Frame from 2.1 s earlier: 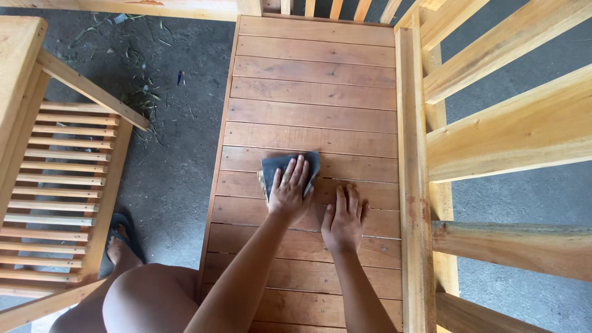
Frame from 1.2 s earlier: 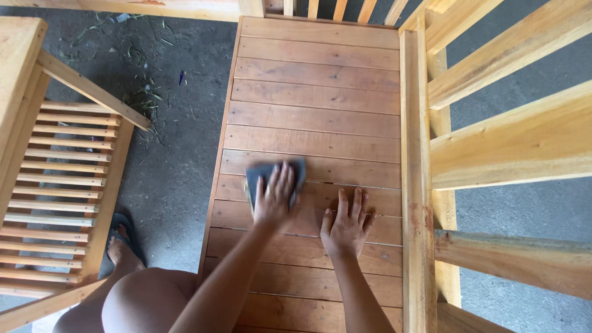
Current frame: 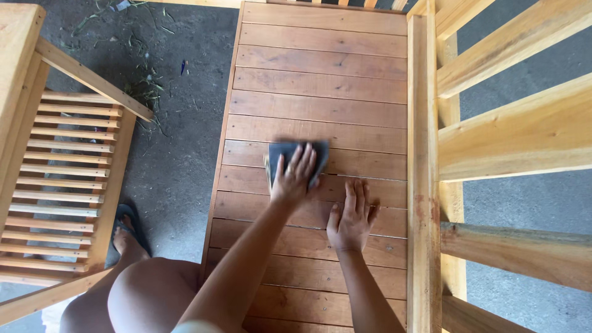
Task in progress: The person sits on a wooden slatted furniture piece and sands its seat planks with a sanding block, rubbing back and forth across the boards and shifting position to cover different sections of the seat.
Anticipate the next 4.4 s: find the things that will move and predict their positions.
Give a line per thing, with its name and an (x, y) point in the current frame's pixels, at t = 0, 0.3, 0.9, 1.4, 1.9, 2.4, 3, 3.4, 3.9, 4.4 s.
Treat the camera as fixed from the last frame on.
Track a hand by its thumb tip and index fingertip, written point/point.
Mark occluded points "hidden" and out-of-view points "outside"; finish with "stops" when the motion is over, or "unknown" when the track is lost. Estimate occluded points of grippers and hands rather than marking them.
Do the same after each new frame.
dark folded sandpaper pad: (297, 163) (303, 191) (330, 200) (326, 208) (326, 201) (308, 238) (344, 225) (365, 196) (356, 216) (359, 143)
left hand: (322, 177)/(317, 146) (325, 213)/(323, 180) (346, 226)/(349, 190) (343, 231)/(346, 200) (345, 221)/(347, 190) (321, 263)/(328, 230) (344, 196)/(340, 210) (325, 188)/(313, 160) (320, 195)/(316, 168) (320, 194)/(316, 168)
right hand: (336, 205)/(350, 182) (336, 207)/(348, 184) (374, 221)/(380, 197) (371, 222)/(379, 198) (367, 223)/(379, 196) (368, 213)/(380, 188) (340, 242)/(354, 215) (330, 206)/(344, 179) (325, 232)/(334, 202) (331, 157)/(339, 131)

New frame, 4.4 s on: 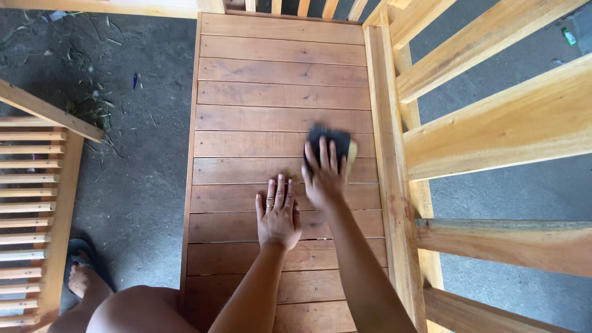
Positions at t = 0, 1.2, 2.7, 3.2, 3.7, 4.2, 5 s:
dark folded sandpaper pad: (328, 151) (333, 148) (353, 155) (332, 237) (328, 197) (353, 204) (352, 167)
left hand: (295, 205)/(289, 179) (297, 208)/(289, 179) (295, 207)/(284, 177) (298, 234)/(296, 179) (335, 197)/(334, 195) (317, 190)/(306, 171) (311, 209)/(301, 174)
right hand: (303, 167)/(308, 141) (306, 163)/(312, 138) (335, 158)/(335, 137) (341, 250)/(340, 231) (346, 244)/(395, 208) (355, 228)/(358, 196) (343, 189)/(360, 166)

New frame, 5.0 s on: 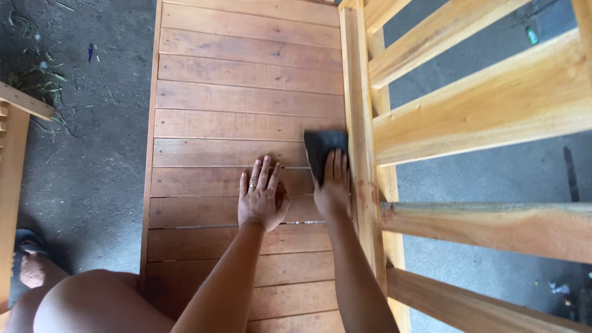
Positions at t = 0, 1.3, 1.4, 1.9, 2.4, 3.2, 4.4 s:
dark folded sandpaper pad: (327, 155) (328, 181) (327, 165) (327, 167) (324, 174) (318, 206) (278, 230)
left hand: (285, 197)/(276, 162) (273, 205)/(262, 174) (272, 203)/(262, 171) (268, 205)/(259, 175) (265, 218)/(254, 187) (264, 220)/(255, 188) (325, 225)/(326, 224)
right hand: (318, 178)/(335, 154) (313, 200)/(337, 175) (313, 188)/(336, 167) (315, 189)/(335, 168) (308, 197)/(330, 174) (305, 227)/(328, 201) (292, 268)/(296, 237)

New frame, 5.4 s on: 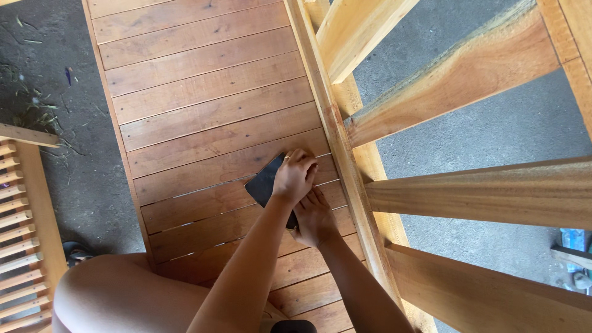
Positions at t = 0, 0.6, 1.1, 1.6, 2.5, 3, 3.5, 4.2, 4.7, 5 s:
dark folded sandpaper pad: (273, 189) (271, 187) (273, 190) (286, 171) (308, 149) (305, 127) (305, 104) (308, 141) (300, 100) (323, 160)
left hand: (315, 166)/(316, 163) (312, 166)/(309, 157) (305, 147)/(303, 147) (147, 156)/(107, 146) (273, 178)/(257, 155) (274, 181)/(258, 157) (274, 175)/(258, 152) (275, 173)/(256, 148) (274, 173)/(256, 148) (277, 177)/(256, 152)
right hand: (293, 223)/(292, 192) (288, 221)/(290, 193) (293, 220)/(287, 186) (298, 204)/(292, 165) (299, 174)/(308, 142) (298, 153)/(307, 123) (293, 134)/(308, 104) (298, 173)/(309, 139) (291, 131)/(304, 99) (312, 191)/(326, 159)

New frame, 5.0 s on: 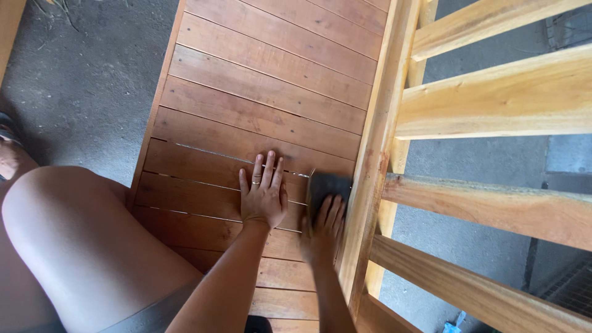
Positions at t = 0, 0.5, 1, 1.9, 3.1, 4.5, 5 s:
dark folded sandpaper pad: (328, 197) (314, 210) (304, 179) (300, 129) (320, 197) (309, 170) (329, 140)
left hand: (283, 190)/(279, 157) (284, 186)/(279, 156) (261, 182)/(255, 151) (260, 184)/(256, 152) (262, 181)/(256, 151) (294, 182)/(309, 163) (312, 164)/(326, 140)
right hand: (304, 217)/(332, 197) (291, 227)/(319, 204) (282, 201)/(309, 177) (277, 150)/(303, 127) (309, 218)/(324, 193) (320, 209)/(335, 191) (310, 234)/(334, 212)

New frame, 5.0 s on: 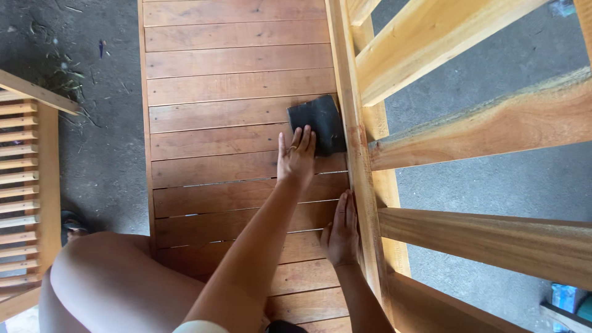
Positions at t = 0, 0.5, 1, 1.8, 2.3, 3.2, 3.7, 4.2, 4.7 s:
dark folded sandpaper pad: (317, 127) (332, 166) (323, 189) (331, 183) (326, 194) (325, 184) (305, 173) (299, 161) (334, 146)
left hand: (310, 156)/(314, 127) (324, 198)/(329, 174) (308, 212)/(318, 191) (311, 213)/(325, 190) (314, 214)/(329, 192) (307, 214)/(319, 196) (286, 203)/(296, 179) (288, 189)/(290, 165) (321, 172)/(327, 150)
right hand: (332, 223)/(347, 194) (321, 226)/(343, 201) (323, 229)/(342, 204) (320, 229)/(339, 203) (316, 230)/(336, 203) (317, 229)/(329, 199) (325, 227)/(333, 198) (326, 223)/(342, 194) (326, 222)/(341, 197)

